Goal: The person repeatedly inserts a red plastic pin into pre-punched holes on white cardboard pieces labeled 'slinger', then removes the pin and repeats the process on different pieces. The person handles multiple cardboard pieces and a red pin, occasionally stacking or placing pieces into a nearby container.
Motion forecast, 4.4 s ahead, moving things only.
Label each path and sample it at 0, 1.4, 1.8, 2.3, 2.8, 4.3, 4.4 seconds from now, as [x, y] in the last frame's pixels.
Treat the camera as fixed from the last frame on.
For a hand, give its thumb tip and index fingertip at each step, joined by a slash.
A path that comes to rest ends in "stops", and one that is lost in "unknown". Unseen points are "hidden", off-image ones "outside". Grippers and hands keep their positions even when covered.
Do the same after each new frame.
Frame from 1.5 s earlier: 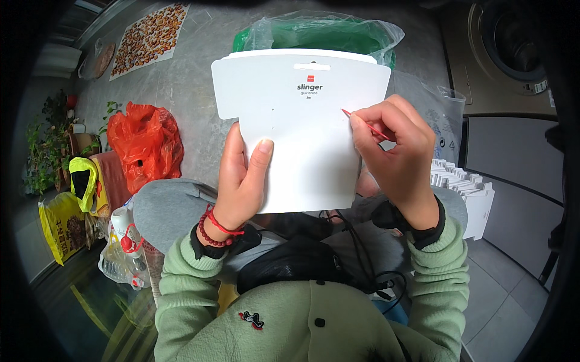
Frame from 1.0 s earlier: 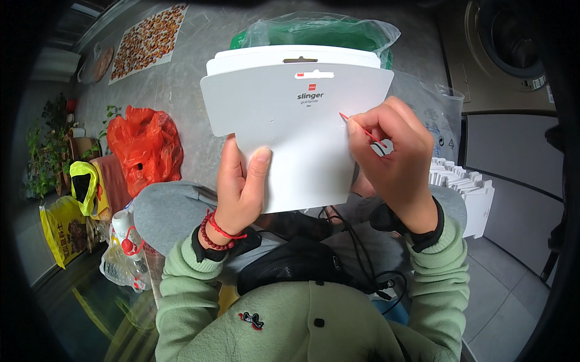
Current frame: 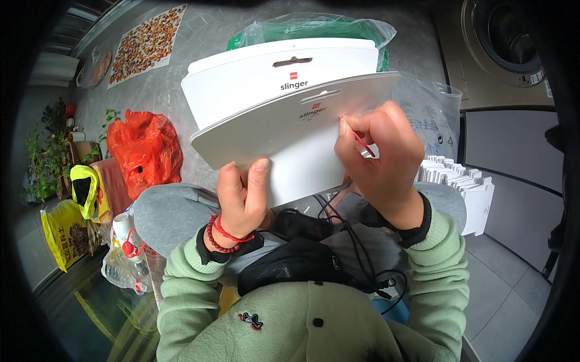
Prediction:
stack of white slinger cardboard cards: [292, 125] [287, 128] [289, 125] [277, 115] [284, 119] stops
red plastic pin: [357, 137] [346, 139] [348, 141] [340, 153] [346, 144] [348, 151] [348, 151]
left hand: [261, 165]/[253, 149] [252, 153]/[245, 121] [253, 167]/[242, 137] [241, 156]/[231, 130] [244, 154]/[237, 128] [245, 172]/[231, 143] [246, 173]/[232, 144]
right hand: [345, 125]/[350, 126] [340, 131]/[345, 137] [342, 134]/[344, 136] [338, 138]/[340, 143] [343, 136]/[345, 138] [345, 141]/[346, 141] [345, 141]/[345, 141]

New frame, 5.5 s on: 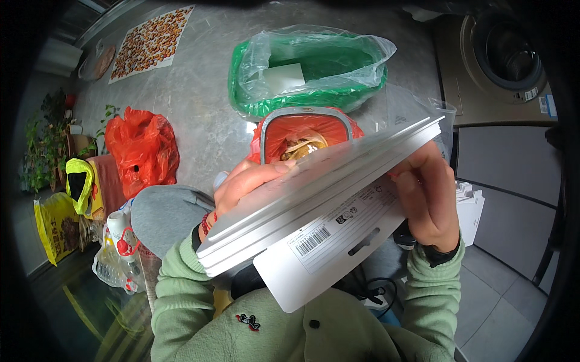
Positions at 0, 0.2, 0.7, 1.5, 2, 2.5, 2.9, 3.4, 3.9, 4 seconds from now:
stack of white slinger cardboard cards: [319, 201] [319, 201] [315, 197] [296, 138] [233, 96] [249, 91] [252, 102] [304, 133] [309, 138] [309, 137]
red plastic pin: hidden hidden hidden hidden [419, 125] [438, 125] [443, 116] [386, 121] [401, 113] [401, 111]
white slinger cardboard card: hidden hidden hidden [299, 142] [321, 121] [363, 104] [370, 99] hidden hidden hidden
left hand: [286, 201]/[282, 168] [283, 201]/[278, 169] [279, 206]/[274, 167] [258, 146]/[259, 124] [254, 139]/[253, 133] [233, 136]/[224, 99] [232, 128]/[201, 94] [277, 153]/[263, 111] [286, 165]/[260, 113] [286, 166]/[262, 115]
right hand: [396, 177]/[389, 170] [391, 182]/[381, 177] [385, 182]/[383, 175] [382, 112]/[363, 99] [384, 107]/[379, 107] [409, 100]/[410, 98] [416, 93]/[413, 90] [362, 116]/[351, 108] [380, 105]/[385, 78] [379, 105]/[384, 79]

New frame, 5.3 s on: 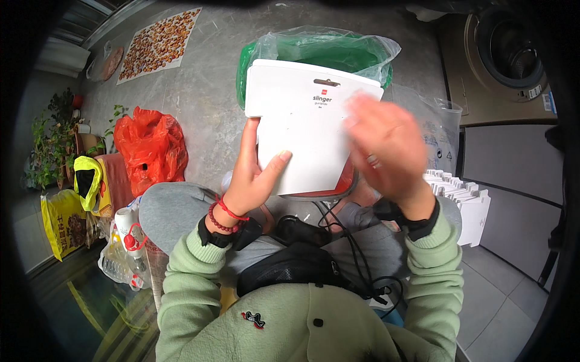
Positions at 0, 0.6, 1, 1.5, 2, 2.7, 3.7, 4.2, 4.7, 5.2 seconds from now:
stack of white slinger cardboard cards: [308, 127] [288, 117] [315, 125] [194, 174] [124, 242] [129, 242] [139, 252] [142, 258] [149, 259] [134, 241]
red plastic pin: hidden hidden hidden [296, 105] hidden hidden hidden hidden [158, 199] [160, 170]
left hand: [286, 155]/[260, 109] [269, 139]/[247, 103] [284, 160]/[261, 117] [94, 218]/[123, 171] [89, 240]/[82, 224] [95, 243]/[82, 211] [110, 263]/[110, 235] [114, 269]/[116, 243] [117, 260]/[121, 250] [113, 295]/[83, 200]
right hand: [356, 139]/[346, 123] [357, 118]/[364, 103] [367, 126]/[365, 102] [268, 178]/[269, 139] [140, 211]/[142, 181] [143, 209]/[138, 172] [163, 239]/[152, 226] [165, 238]/[153, 213] [174, 251]/[168, 233] [168, 226]/[164, 202]

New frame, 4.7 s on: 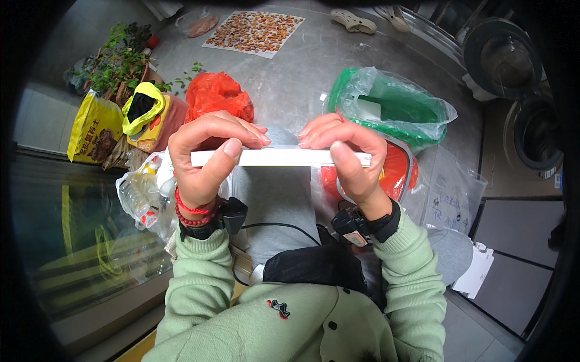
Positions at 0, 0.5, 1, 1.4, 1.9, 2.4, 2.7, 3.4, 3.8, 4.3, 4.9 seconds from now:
stack of white slinger cardboard cards: [281, 157] [280, 135] [373, 111] [395, 109] [432, 125] [438, 126] [424, 132] [426, 148] [429, 162] [410, 209] [402, 210]
red plastic pin: [339, 113] [350, 99] [404, 151] [432, 185] [467, 184] [498, 183] [514, 182] [500, 139] [497, 144] [483, 149] [462, 157]
left hand: [236, 145]/[250, 138] [225, 163]/[230, 80] [341, 154]/[331, 112] [369, 151]/[356, 112] [403, 167]/[394, 124] [407, 165]/[398, 118] [396, 162]/[389, 120] [393, 176]/[395, 137] [395, 191]/[396, 144] [405, 186]/[424, 117] [334, 202]/[384, 129]
right hand: [323, 156]/[314, 145] [316, 141]/[323, 123] [438, 76]/[421, 71] [433, 149]/[423, 141] [447, 186]/[444, 174] [453, 193]/[451, 177] [482, 182]/[512, 146] [480, 165]/[490, 143] [469, 178]/[483, 142] [446, 210]/[449, 171] [447, 216]/[452, 176]

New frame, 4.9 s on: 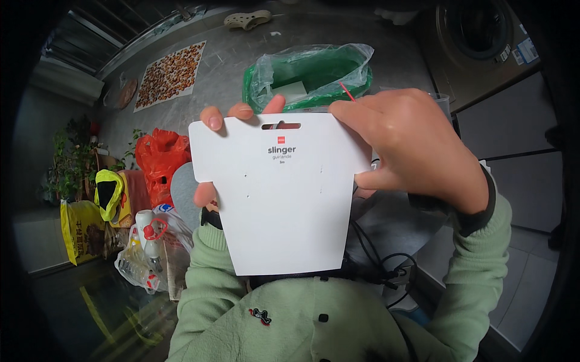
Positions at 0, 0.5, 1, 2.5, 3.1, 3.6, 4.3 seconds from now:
stack of white slinger cardboard cards: [283, 192] [280, 198] [284, 179] [293, 101] [264, 106] [258, 122] [253, 144]
red plastic pin: [348, 92] [347, 108] [349, 77] [465, 36] [486, 213] [497, 215] [443, 269]
left hand: [202, 218]/[213, 132] [200, 225]/[204, 143] [184, 218]/[213, 90] [266, 161]/[238, 114] [248, 162]/[236, 143] [249, 172]/[244, 158] [247, 182]/[244, 166]
right hand: [370, 164]/[344, 120] [379, 173]/[342, 116] [380, 148]/[345, 101] [414, 63]/[421, 34] [397, 175]/[394, 159] [359, 267]/[382, 215] [339, 341]/[345, 268]

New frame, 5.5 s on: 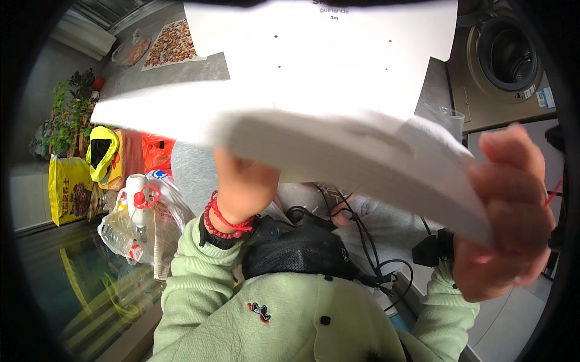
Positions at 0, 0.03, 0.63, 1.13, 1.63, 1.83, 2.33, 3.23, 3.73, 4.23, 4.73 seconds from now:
stack of white slinger cardboard cards: [317, 100] [318, 104] [321, 143] [322, 154] [323, 155] [323, 150] [315, 171] [322, 170] [323, 168] [328, 168] [327, 166]
red plastic pin: [553, 193] [547, 185] [531, 128] [511, 88] [489, 94] [504, 107] [488, 307] [451, 338] [452, 334] [466, 330] [462, 334]
left hand: [276, 159]/[277, 136] [277, 161]/[278, 139] [258, 174]/[256, 144] [276, 185]/[276, 147] [289, 189]/[292, 160] [275, 190]/[279, 166] [286, 180]/[285, 152] [313, 155]/[308, 123] [317, 156]/[311, 121] [319, 155]/[311, 118] [315, 165]/[305, 126]
right hand: [515, 273]/[489, 210] [521, 269]/[487, 209] [524, 215]/[514, 46] [422, 231]/[462, 74] [412, 260]/[440, 88] [416, 253]/[449, 103] [396, 298]/[428, 261] [393, 301]/[413, 268] [389, 302]/[412, 269] [389, 315]/[415, 281] [388, 312]/[408, 271]

